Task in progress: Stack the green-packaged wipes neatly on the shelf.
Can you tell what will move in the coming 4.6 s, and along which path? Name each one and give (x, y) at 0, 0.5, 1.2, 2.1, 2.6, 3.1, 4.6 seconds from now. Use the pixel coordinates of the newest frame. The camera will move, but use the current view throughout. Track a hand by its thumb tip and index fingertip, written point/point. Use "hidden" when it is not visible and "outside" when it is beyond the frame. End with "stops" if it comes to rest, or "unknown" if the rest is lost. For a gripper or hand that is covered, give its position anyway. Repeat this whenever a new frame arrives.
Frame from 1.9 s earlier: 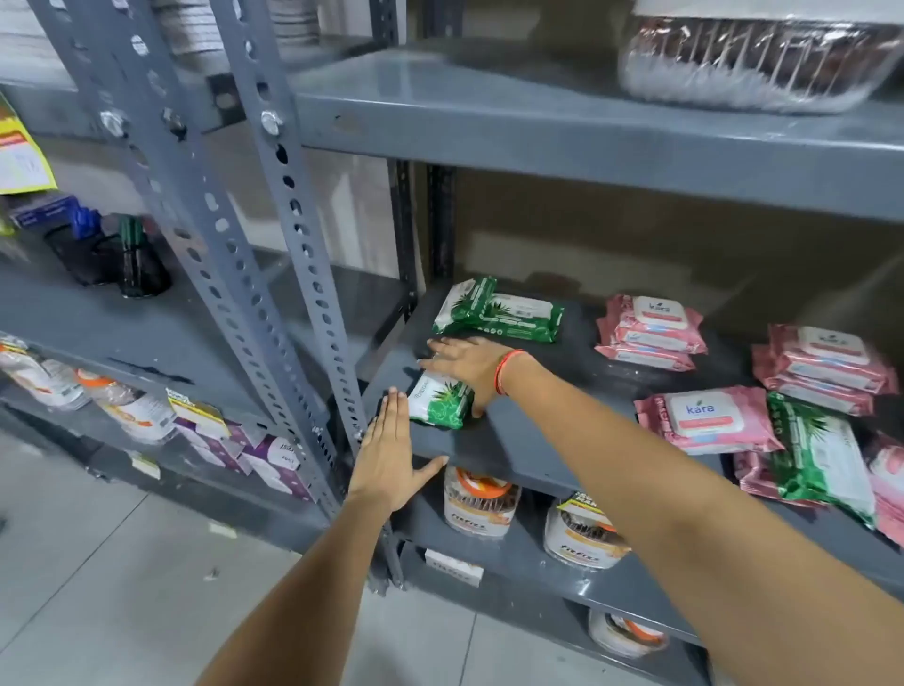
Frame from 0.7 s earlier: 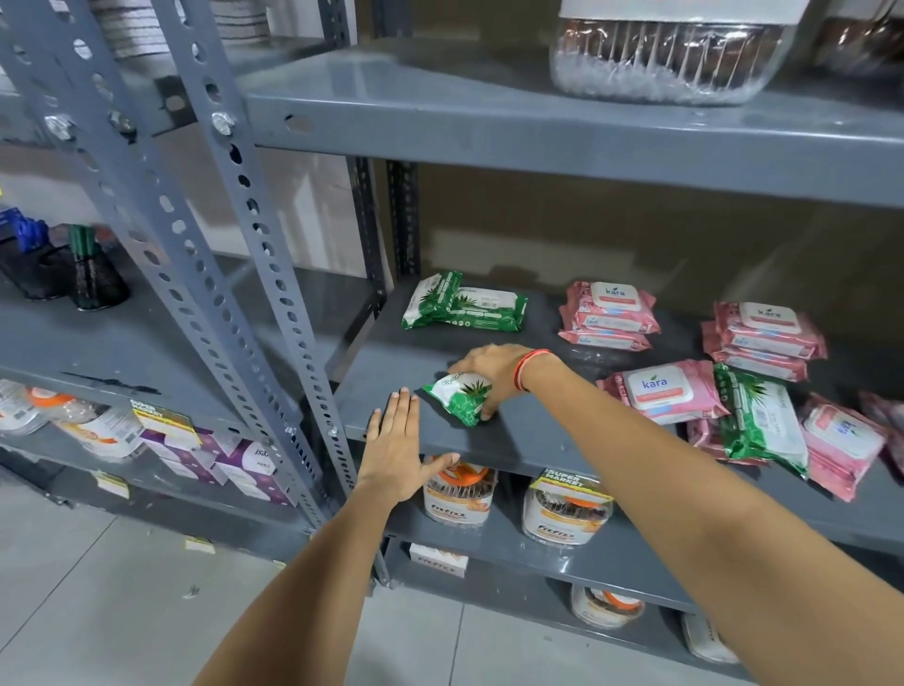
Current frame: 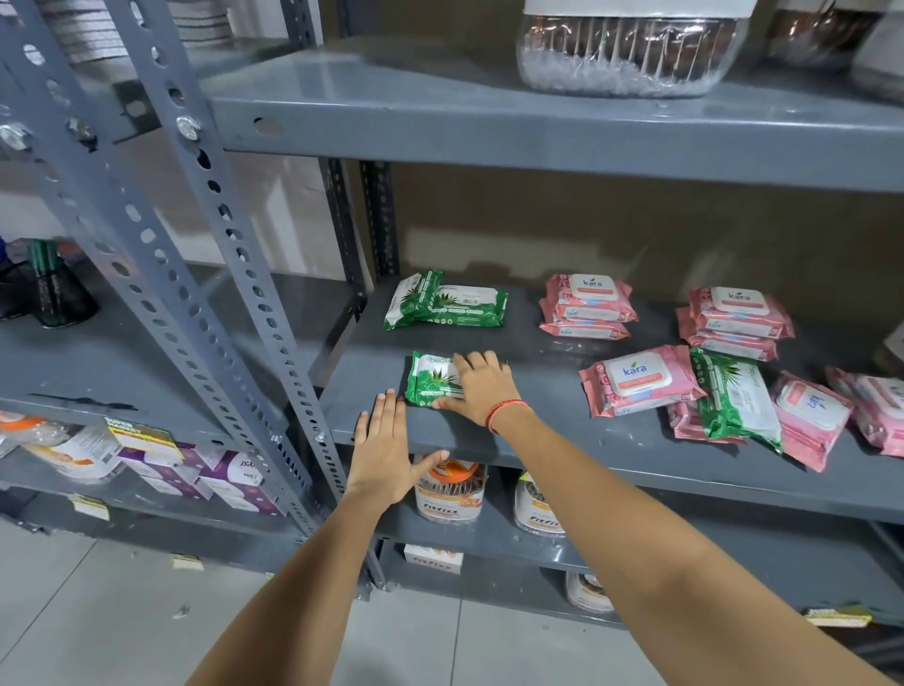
green wipes pack: (736, 397) (736, 397) (736, 397) (691, 348) (473, 362) (461, 358) (448, 368)
left hand: (445, 449)/(395, 395) (441, 449)/(393, 398) (447, 450)/(393, 401) (447, 452)/(395, 401) (444, 450)/(394, 401) (445, 450)/(394, 400) (516, 485)/(505, 432)
right hand: (432, 399)/(457, 350) (423, 400)/(448, 356) (600, 362)/(631, 347) (669, 364)/(735, 359) (464, 382)/(507, 348) (448, 378)/(493, 340) (504, 368)/(527, 313)

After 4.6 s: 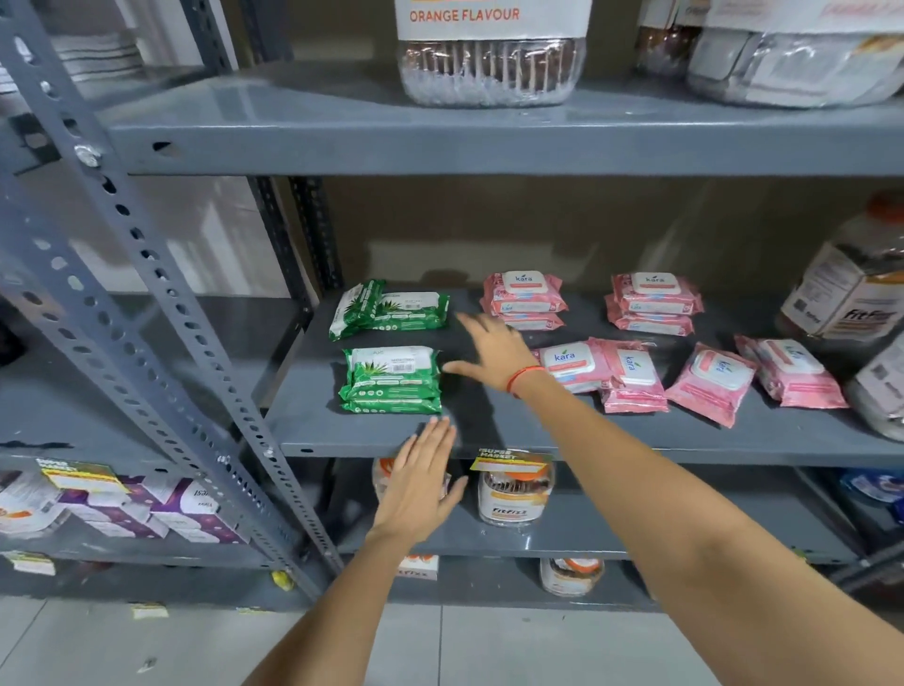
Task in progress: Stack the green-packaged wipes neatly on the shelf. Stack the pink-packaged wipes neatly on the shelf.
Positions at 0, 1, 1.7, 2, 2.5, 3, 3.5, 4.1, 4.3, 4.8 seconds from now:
pink wipes pack: (571, 365) (542, 374) (543, 387) (549, 399) stops
pair of pink wipes packs: (631, 376) (631, 376) (631, 376) (625, 379) (631, 369) (572, 360) (569, 362) (545, 370) (545, 371) (552, 368)
left hand: (464, 473)/(450, 425) (503, 451)/(479, 399) (509, 457)/(480, 399) (511, 461)/(480, 401) (502, 450)/(481, 401) (498, 446)/(480, 400) (499, 446)/(479, 401) (499, 447)/(479, 402) (499, 448)/(478, 401) (650, 468)/(647, 416)
right hand: (443, 363)/(461, 310) (534, 395)/(557, 348) (545, 414)/(540, 358) (581, 350)/(616, 347) (600, 365)/(635, 368) (554, 367)/(589, 358) (551, 371)/(586, 352) (559, 396)/(535, 342) (556, 396)/(535, 339) (674, 362)/(711, 338)

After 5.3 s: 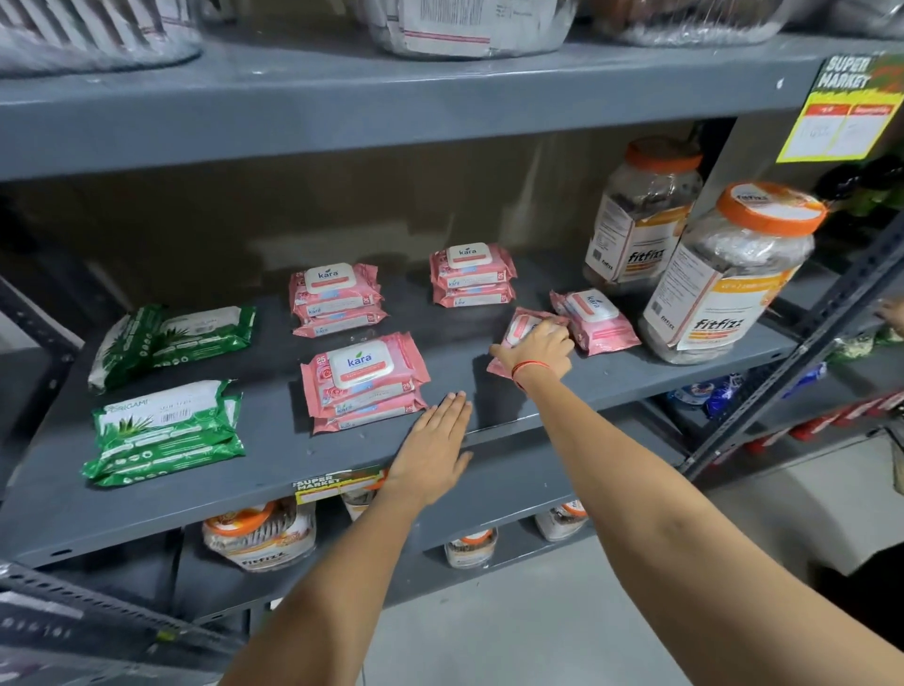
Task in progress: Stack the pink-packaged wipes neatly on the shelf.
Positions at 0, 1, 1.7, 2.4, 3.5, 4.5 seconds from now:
pink wipes pack: (525, 342) (506, 353) (508, 361) (515, 369) stops
pair of pink wipes packs: (596, 320) (596, 320) (596, 320) (582, 312) (523, 325) (511, 340)
right hand: (492, 348)/(551, 326) (499, 370)/(514, 327) (535, 380)/(493, 336) (565, 332)/(610, 300) (512, 343)/(545, 305) (538, 362)/(497, 313)

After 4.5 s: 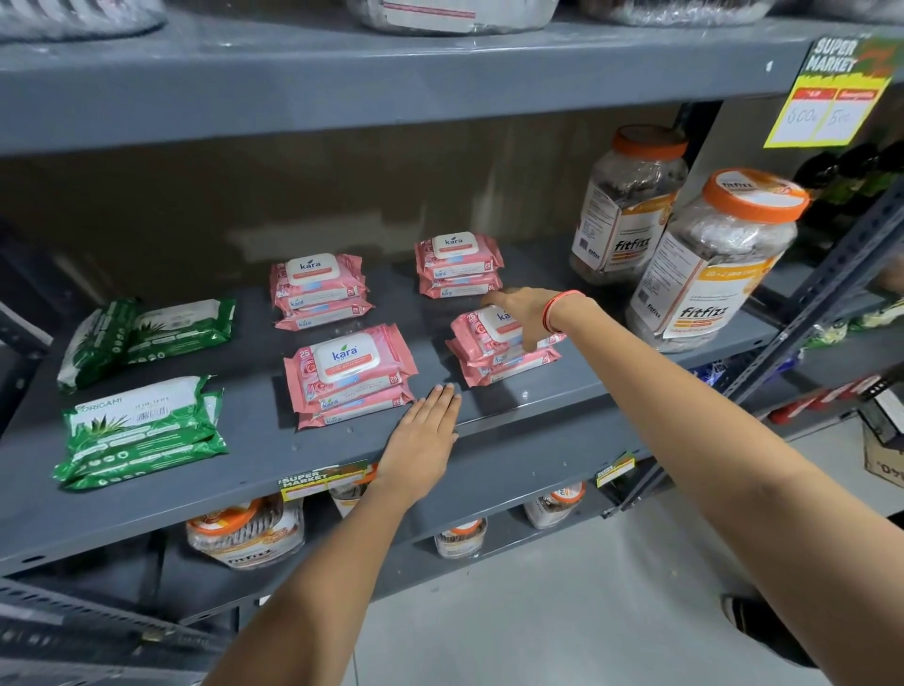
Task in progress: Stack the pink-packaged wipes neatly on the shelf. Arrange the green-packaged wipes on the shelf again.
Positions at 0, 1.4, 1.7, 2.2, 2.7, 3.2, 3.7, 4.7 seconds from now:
pink wipes pack: (355, 406) (355, 406) (358, 405) (346, 410) (332, 413) stops
pair of pink wipes packs: (349, 365) (349, 365) (348, 366) (342, 367) (331, 373) (318, 361) stops
pair of pink wipes packs: (499, 331) (511, 325) (523, 322) stops
left hand: (454, 427)/(454, 386) (472, 362)/(440, 298) (355, 407)/(314, 347) (329, 412)/(309, 358) (257, 425)/(229, 374) (134, 479)/(95, 416) (114, 479)/(97, 410) (65, 496)/(53, 466)
right hand: (526, 352)/(484, 303) (494, 360)/(508, 285) (381, 410)/(377, 324) (358, 399)/(361, 334) (332, 402)/(329, 337) (177, 470)/(156, 390) (176, 457)/(159, 396) (95, 375)/(128, 332)

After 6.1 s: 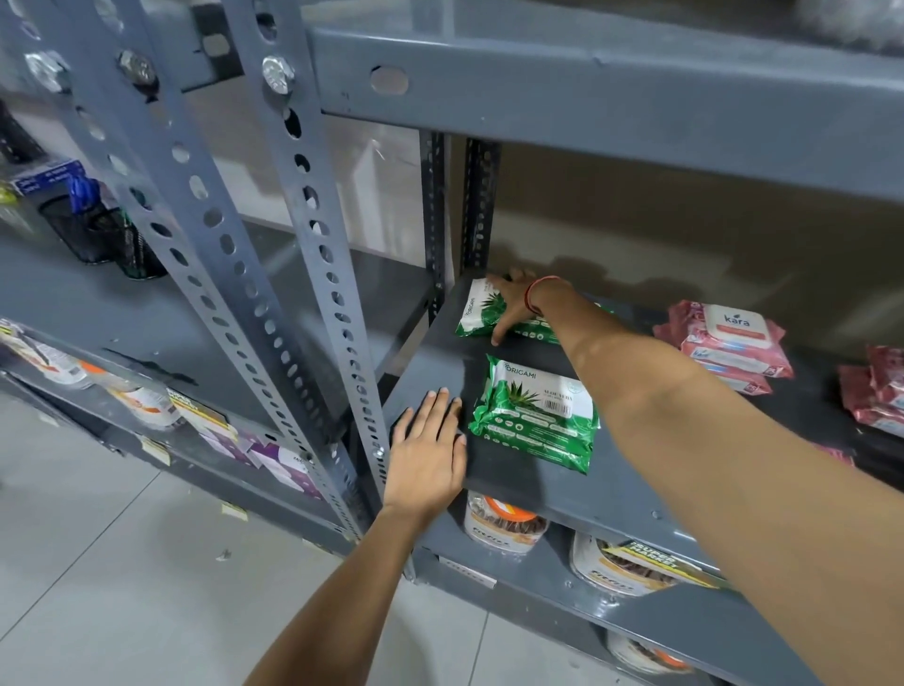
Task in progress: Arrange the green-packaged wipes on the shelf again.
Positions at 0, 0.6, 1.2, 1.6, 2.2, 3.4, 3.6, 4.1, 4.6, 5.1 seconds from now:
green wipes pack: (487, 307) (511, 282) (552, 302) (543, 305) (540, 303) (560, 302) stops
left hand: (459, 431)/(455, 398) (457, 433)/(452, 404) (457, 434)/(450, 409) (457, 435)/(450, 412) (457, 436)/(450, 413) (460, 439)/(449, 415) (460, 446)/(448, 423) (497, 497)/(476, 442) (647, 575)/(625, 504) (668, 596)/(644, 518)
right hand: (494, 343)/(490, 273) (513, 316)/(529, 249) (555, 301)/(556, 261) (539, 310)/(555, 293) (523, 332)/(551, 276) (485, 441)/(507, 357) (496, 443)/(510, 375) (537, 443)/(573, 374) (687, 512)/(748, 449) (718, 510)/(779, 450)

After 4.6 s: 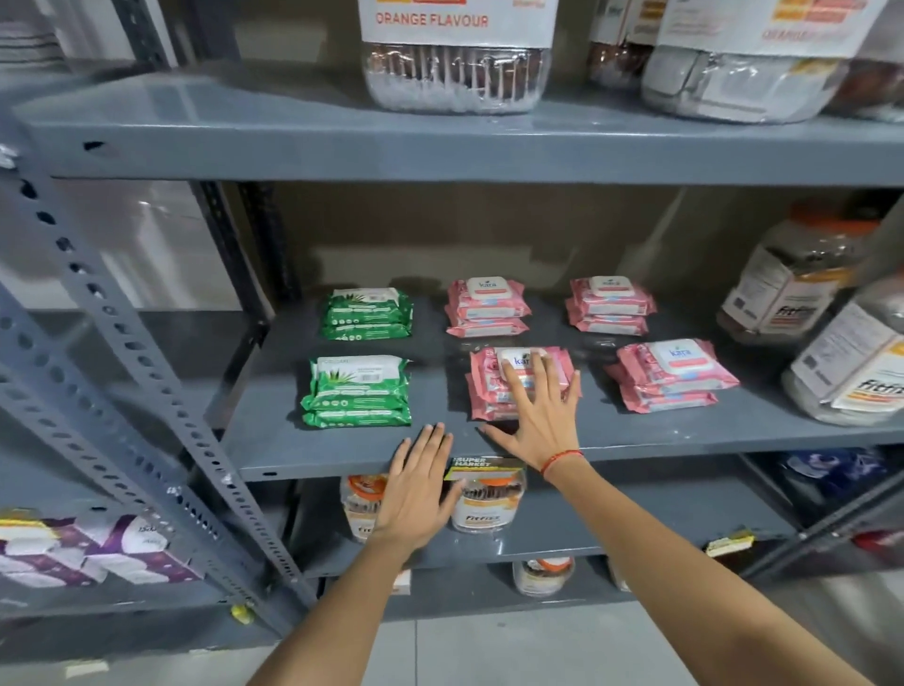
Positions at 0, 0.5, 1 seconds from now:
left hand: (464, 473)/(445, 435) (480, 481)/(458, 438) (598, 473)/(585, 422)
right hand: (482, 421)/(507, 364) (498, 411)/(522, 357) (639, 411)/(665, 353)

